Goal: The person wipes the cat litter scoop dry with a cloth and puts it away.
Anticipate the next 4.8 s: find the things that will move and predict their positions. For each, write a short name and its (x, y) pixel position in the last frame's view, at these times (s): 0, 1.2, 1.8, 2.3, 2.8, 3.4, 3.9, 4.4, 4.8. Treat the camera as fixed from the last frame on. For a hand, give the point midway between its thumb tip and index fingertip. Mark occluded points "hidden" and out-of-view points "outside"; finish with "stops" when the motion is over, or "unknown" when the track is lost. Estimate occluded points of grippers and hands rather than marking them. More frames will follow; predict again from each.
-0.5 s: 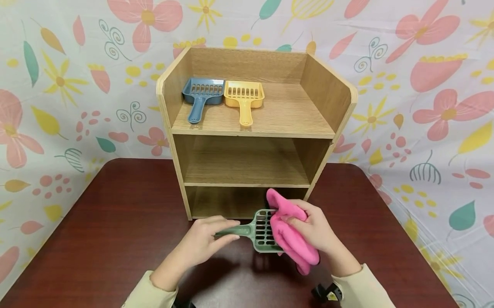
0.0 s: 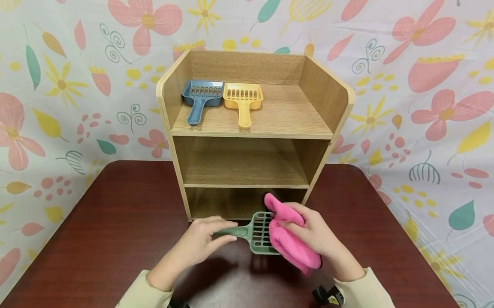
green litter scoop: (261, 234) (262, 232) (262, 235) (259, 237) (261, 231) (260, 223) (265, 210) (267, 204) (264, 202)
pink cloth: (292, 234) (289, 229) (285, 233) (280, 235) (283, 228) (290, 224) (292, 216) (287, 213) (282, 215)
left hand: (245, 233) (250, 229) (251, 233) (253, 233) (248, 227) (246, 222) (251, 217) (258, 220) (261, 222)
right hand: (287, 215) (283, 214) (282, 219) (277, 217) (284, 213) (293, 205) (304, 197) (305, 202) (298, 204)

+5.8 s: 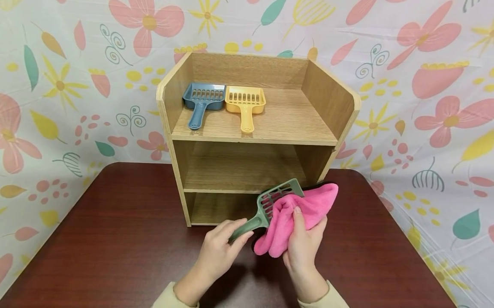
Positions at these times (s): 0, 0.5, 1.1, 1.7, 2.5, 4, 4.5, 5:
green litter scoop: (269, 210) (267, 210) (267, 208) (267, 209) (266, 216) (267, 228) (267, 229) (270, 233)
pink cloth: (293, 216) (297, 215) (286, 219) (287, 220) (302, 217) hidden (305, 242) (307, 233)
left hand: (257, 227) (255, 226) (260, 229) (259, 229) (252, 229) (247, 234) stops
right hand: (312, 204) (318, 202) (303, 208) (305, 207) (318, 202) unknown

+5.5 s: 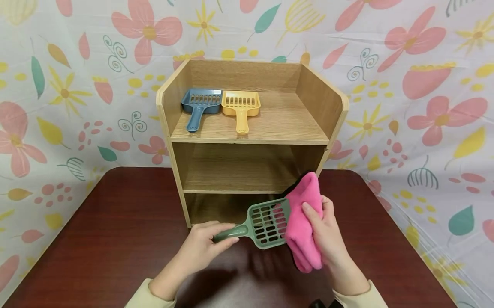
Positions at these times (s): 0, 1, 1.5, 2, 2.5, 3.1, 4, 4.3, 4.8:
green litter scoop: (261, 225) (255, 222) (247, 219) (250, 205) (276, 168) (284, 131) (290, 123) (286, 118) (282, 110)
pink cloth: (303, 222) (280, 218) (303, 237) (315, 249) (312, 251) (308, 252) (311, 255) stops
left hand: (246, 235) (243, 233) (229, 230) (229, 216) (252, 181) (276, 147) (318, 152) (314, 142) (301, 132)
right hand: (313, 202) (292, 237) (332, 222) (338, 226) (333, 228) (331, 231) (336, 234) (336, 235) (332, 236)

